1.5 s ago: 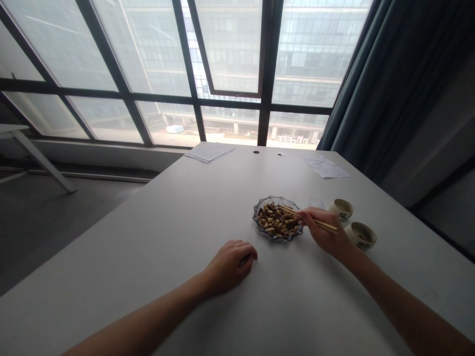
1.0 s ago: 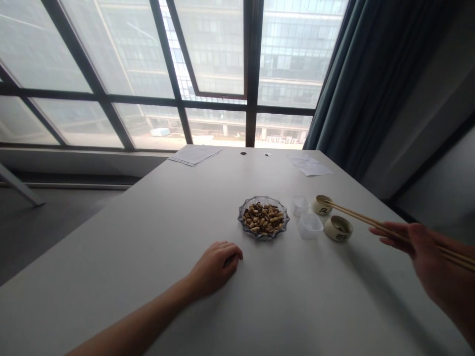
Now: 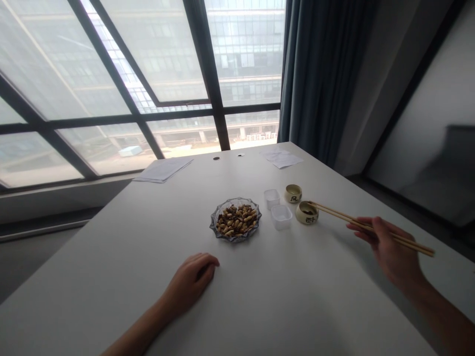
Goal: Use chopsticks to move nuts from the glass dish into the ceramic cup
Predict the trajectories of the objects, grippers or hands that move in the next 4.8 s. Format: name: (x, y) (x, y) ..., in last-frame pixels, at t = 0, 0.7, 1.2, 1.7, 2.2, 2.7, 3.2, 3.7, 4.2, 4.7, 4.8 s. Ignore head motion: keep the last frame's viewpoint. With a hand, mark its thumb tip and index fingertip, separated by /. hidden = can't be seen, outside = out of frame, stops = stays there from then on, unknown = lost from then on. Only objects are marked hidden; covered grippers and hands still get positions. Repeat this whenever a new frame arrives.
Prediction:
pair of wooden chopsticks: (369, 228) (369, 226) (364, 228) (361, 230) (271, 216) (254, 211) (287, 206) (332, 199) (378, 231) (375, 232) (369, 233)
small dark nut: hidden hidden hidden hidden hidden hidden hidden (269, 191) (306, 211) hidden hidden
right hand: (371, 218)/(360, 219) (372, 216)/(360, 220) (369, 219)/(357, 221) (361, 220)/(348, 221) (263, 220)/(257, 222) (246, 217)/(248, 220) unknown

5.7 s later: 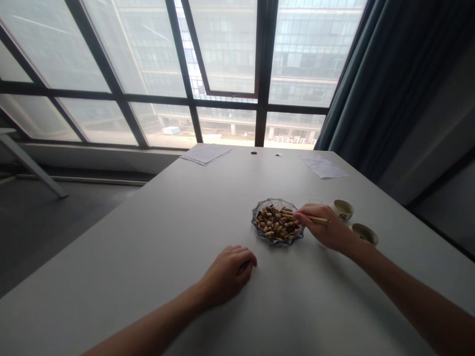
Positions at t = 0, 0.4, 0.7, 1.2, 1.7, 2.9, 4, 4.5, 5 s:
pair of wooden chopsticks: (306, 217) (304, 218) (307, 219) (314, 220) (326, 223) (310, 212) (337, 212) (316, 217) (310, 218)
right hand: (294, 214)/(296, 225) (293, 216)/(303, 230) (298, 216)/(299, 227) (307, 217)/(305, 227) (314, 221)/(311, 229) (296, 213)/(299, 221) (327, 211)/(329, 224) (303, 216)/(304, 225) (302, 216)/(306, 228)

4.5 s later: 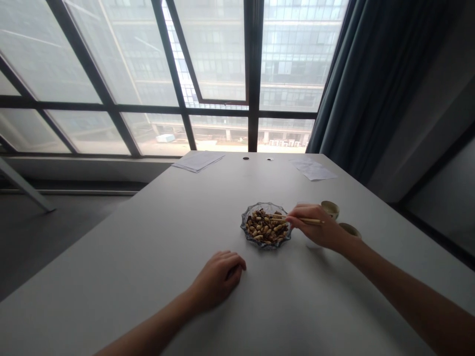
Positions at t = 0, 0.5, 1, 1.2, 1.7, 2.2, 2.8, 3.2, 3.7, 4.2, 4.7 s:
pair of wooden chopsticks: (298, 220) (294, 221) (297, 223) (299, 220) (298, 224) (293, 222) (293, 221) (360, 226) (446, 267) (428, 268) (422, 266)
small dark nut: hidden hidden hidden hidden hidden hidden hidden (297, 202) (355, 215) hidden hidden
right hand: (286, 219)/(289, 228) (286, 219)/(291, 231) (289, 220)/(292, 231) (289, 220)/(292, 229) (286, 224)/(290, 232) (282, 223)/(287, 231) (284, 220)/(289, 232) (347, 221)/(340, 223) (453, 256)/(439, 258) (431, 255)/(416, 258) (428, 257)/(412, 258)

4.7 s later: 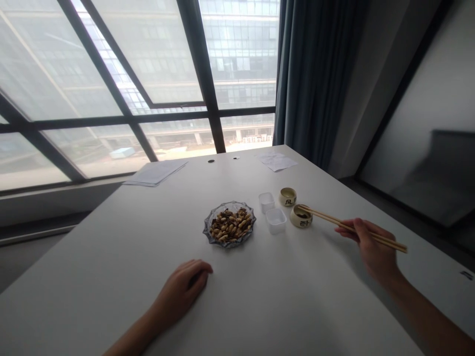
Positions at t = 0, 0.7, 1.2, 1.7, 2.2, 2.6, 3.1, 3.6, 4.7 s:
pair of wooden chopsticks: (351, 227) (332, 225) (248, 215) (248, 213) (248, 216) stops
right hand: (353, 219)/(346, 223) (327, 217)/(322, 217) (237, 213)/(243, 223) stops

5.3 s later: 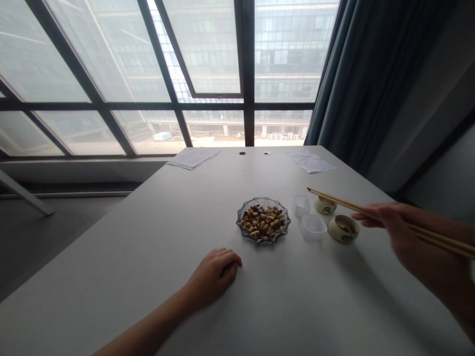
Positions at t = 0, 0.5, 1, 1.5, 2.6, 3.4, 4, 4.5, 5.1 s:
pair of wooden chopsticks: (390, 222) (435, 264) (427, 264) (427, 264) (436, 265) (284, 199) (294, 202) (290, 203) (286, 206)
small dark nut: (309, 189) (349, 222) hidden hidden hidden hidden hidden hidden hidden
right hand: (375, 208)/(364, 210) (431, 251)/(419, 251) (427, 252)/(410, 253) (426, 251)/(414, 253) (437, 250)/(421, 251) (271, 191)/(272, 204) (277, 197)/(280, 209) (276, 197)/(278, 210) (272, 200)/(280, 216)

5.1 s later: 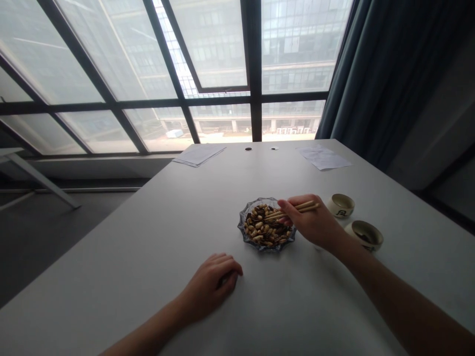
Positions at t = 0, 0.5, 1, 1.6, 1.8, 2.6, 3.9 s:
pair of wooden chopsticks: (292, 212) (369, 203) (430, 247) outside (443, 269) (300, 228) outside
right hand: (276, 204)/(286, 223) (340, 186)/(332, 194) unknown

